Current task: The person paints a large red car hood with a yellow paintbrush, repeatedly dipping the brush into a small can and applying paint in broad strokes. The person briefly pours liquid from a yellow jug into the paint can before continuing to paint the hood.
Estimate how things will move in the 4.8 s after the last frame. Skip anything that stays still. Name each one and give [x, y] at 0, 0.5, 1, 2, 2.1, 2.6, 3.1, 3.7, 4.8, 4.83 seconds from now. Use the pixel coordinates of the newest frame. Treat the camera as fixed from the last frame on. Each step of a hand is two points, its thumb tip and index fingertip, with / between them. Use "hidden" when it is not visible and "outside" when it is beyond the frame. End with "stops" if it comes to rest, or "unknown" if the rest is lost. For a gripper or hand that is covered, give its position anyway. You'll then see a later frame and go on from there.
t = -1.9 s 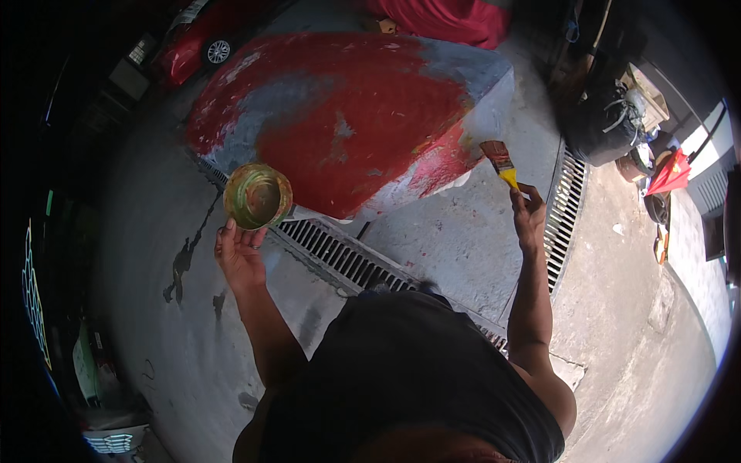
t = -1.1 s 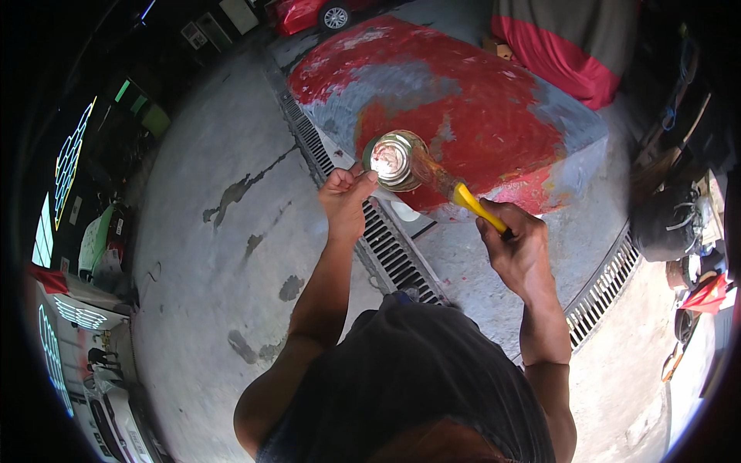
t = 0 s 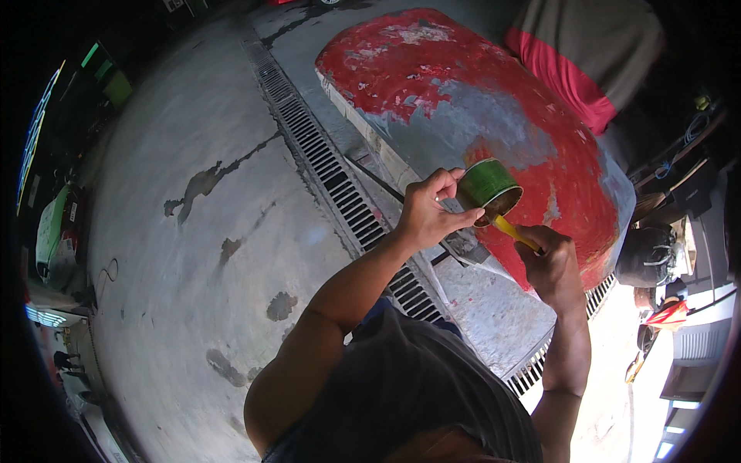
small green paint can: [489, 189] [433, 147] [309, 106] [287, 105] [286, 106] [278, 108] [269, 110] [272, 108] stops
yellow-handled paintbrush: [500, 222] [494, 180] [413, 95] [382, 82] [370, 91] [381, 84] [398, 101] [391, 67] [364, 94] [364, 100]
left hand: [477, 210]/[456, 192] [419, 158]/[395, 158] [287, 118]/[281, 131] [267, 116]/[265, 126] [266, 117]/[264, 127] [258, 120]/[257, 129] [250, 123]/[249, 132] [252, 120]/[251, 130] stops
right hand: [522, 244]/[523, 228] [514, 207]/[509, 203] [424, 109]/[423, 97] [389, 89]/[391, 86] [381, 93]/[383, 90] [389, 86]/[389, 84] [408, 98]/[414, 105] [393, 76]/[400, 77] [371, 103]/[370, 96] [373, 107]/[373, 101]

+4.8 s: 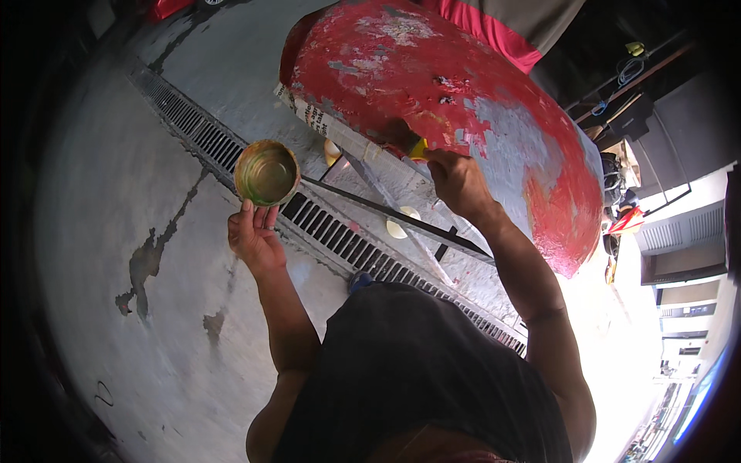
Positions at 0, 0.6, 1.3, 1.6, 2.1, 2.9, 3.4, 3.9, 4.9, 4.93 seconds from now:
small green paint can: [266, 174] [257, 180] [274, 167] [258, 178] [278, 162] [270, 163] [289, 151] [288, 159] [299, 154] [297, 155]
yellow-handled paintbrush: [417, 148] [441, 163] [463, 121] [496, 122] [466, 107] [489, 126] [489, 126] [487, 115] [464, 151] [470, 156]
left hand: [242, 203]/[246, 215] [235, 209]/[240, 219] [245, 195]/[249, 205] [233, 205]/[238, 212] [249, 189]/[253, 198] [242, 191]/[247, 197] [262, 178]/[261, 193] [262, 186]/[259, 197] [266, 177]/[270, 187] [265, 178]/[268, 189]
right hand: [438, 160]/[432, 149] [456, 183]/[447, 171] [483, 137]/[476, 132] [506, 130]/[503, 127] [483, 112]/[479, 113] [504, 135]/[500, 132] [500, 146]/[497, 134] [503, 128]/[496, 127] [484, 163]/[479, 160] [489, 167]/[484, 163]

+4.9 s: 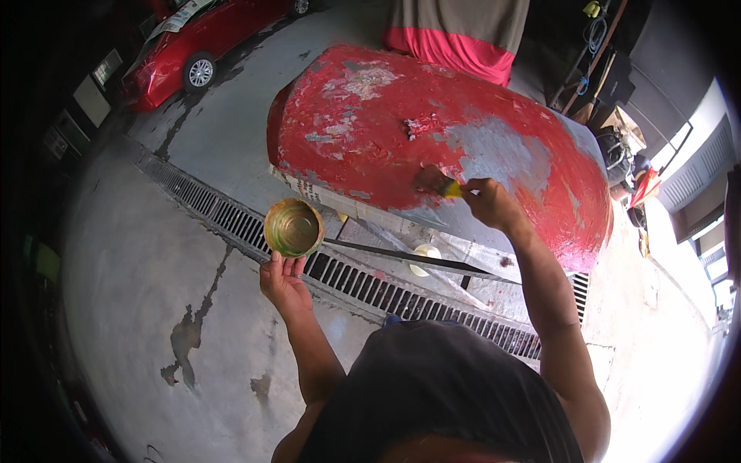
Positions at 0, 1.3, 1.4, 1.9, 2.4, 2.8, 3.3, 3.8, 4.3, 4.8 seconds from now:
small green paint can: [294, 228] [283, 240] [284, 240] [282, 238] [288, 237] [290, 241] [297, 247] [368, 256] [548, 293] [629, 296]
yellow-handled paintbrush: [450, 188] [491, 157] [502, 144] [495, 164] [505, 171] [522, 162] [506, 162] [546, 204] [614, 324] [637, 349]
left hand: [271, 253]/[277, 261] [266, 267]/[267, 279] [265, 266]/[266, 279] [264, 265]/[266, 277] [268, 264]/[267, 279] [270, 267]/[269, 283] [276, 271]/[277, 285] [340, 281]/[336, 295] [521, 304]/[510, 313] [618, 294]/[611, 296]
right hand: [470, 193]/[466, 190] [507, 175]/[507, 162] [511, 174]/[512, 159] [507, 183]/[507, 174] [516, 190]/[514, 183] [526, 192]/[524, 181] [507, 192]/[507, 182] [544, 231]/[543, 227] [605, 338]/[604, 335] [628, 361]/[627, 358]

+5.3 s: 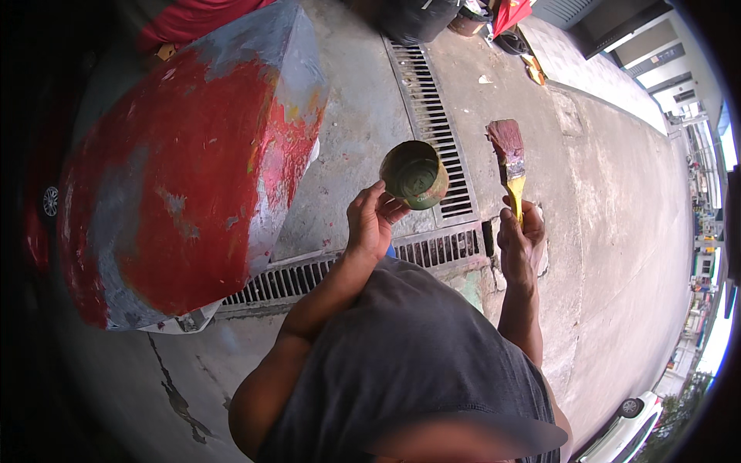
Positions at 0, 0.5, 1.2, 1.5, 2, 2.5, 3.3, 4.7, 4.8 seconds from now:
small green paint can: [415, 175] [416, 67] [360, 7] outside outside [212, 13] [154, 74] [120, 135] [122, 131]
yellow-handled paintbrush: [515, 179] [500, 70] outside outside outside outside [133, 18] [62, 114] [58, 123]
left hand: [379, 185]/[382, 194] [393, 82]/[384, 90] [349, 15]/[352, 21] outside outside [217, 16]/[220, 19] [159, 68]/[159, 77] [118, 127]/[127, 133] [120, 121]/[130, 127]
right hand: [505, 211]/[502, 203] [503, 87]/[498, 87] outside outside outside outside [141, 12]/[142, 14] [66, 108]/[68, 109] [61, 117]/[63, 118]

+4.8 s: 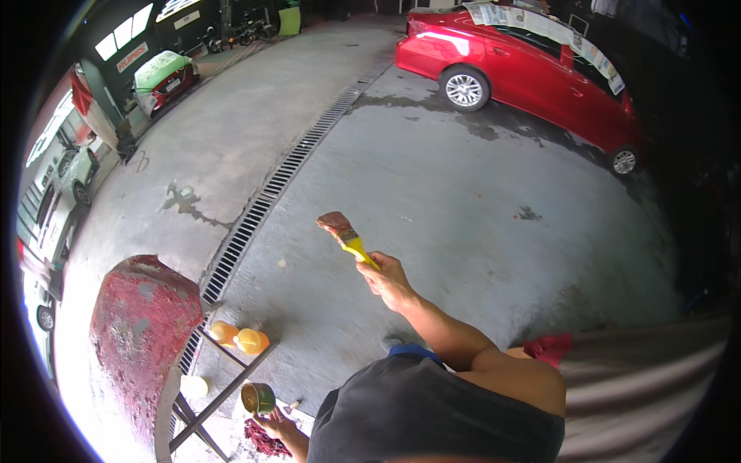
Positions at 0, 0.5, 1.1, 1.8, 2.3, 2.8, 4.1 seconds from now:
small green paint can: [258, 398] [257, 397] [260, 376] [270, 363] [274, 363] [277, 354] [276, 353]
yellow-handled paintbrush: [352, 244] [346, 225] [368, 222] [380, 231] stops
left hand: [249, 412]/[258, 409] [255, 408]/[262, 404] [259, 390]/[266, 387] [262, 380]/[267, 376] [267, 381]/[268, 377] [268, 369]/[268, 370] [266, 369]/[270, 365]
right hand: [358, 265]/[358, 267] [352, 241]/[351, 244] [372, 239]/[372, 243] [385, 248]/[384, 250] stops

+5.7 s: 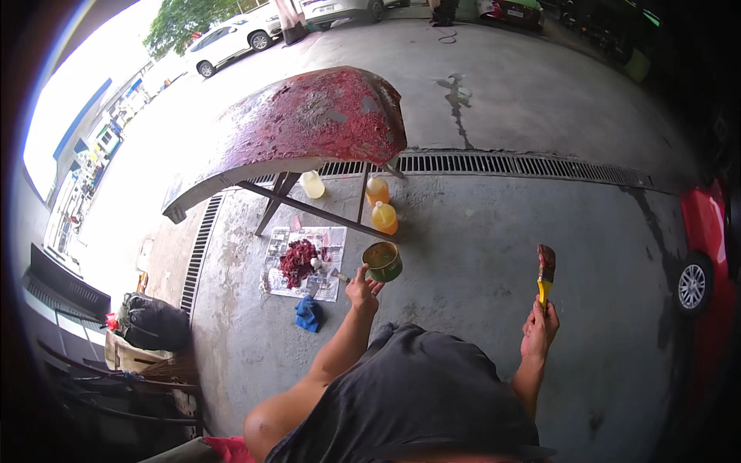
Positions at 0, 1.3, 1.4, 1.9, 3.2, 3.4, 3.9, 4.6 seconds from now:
small green paint can: [382, 262] [345, 271] [335, 280] [323, 273] [392, 264] [390, 268] [385, 256] [385, 256]
yellow-handled paintbrush: [544, 285] [494, 249] [474, 246] [420, 235] [399, 234] [396, 233] [379, 233] [364, 248]
left hand: [364, 265]/[363, 271] [331, 281]/[328, 289] [320, 290]/[319, 299] [309, 283]/[312, 291] [388, 268]/[388, 273] [383, 270]/[384, 277] [371, 251]/[375, 249] [369, 246]/[372, 245]
right hand: [539, 300]/[536, 298] [499, 268]/[496, 269] [478, 260]/[476, 261] [425, 245]/[427, 248] [406, 228]/[405, 235] [405, 228]/[404, 235] [392, 226]/[389, 236] [392, 229]/[394, 233]

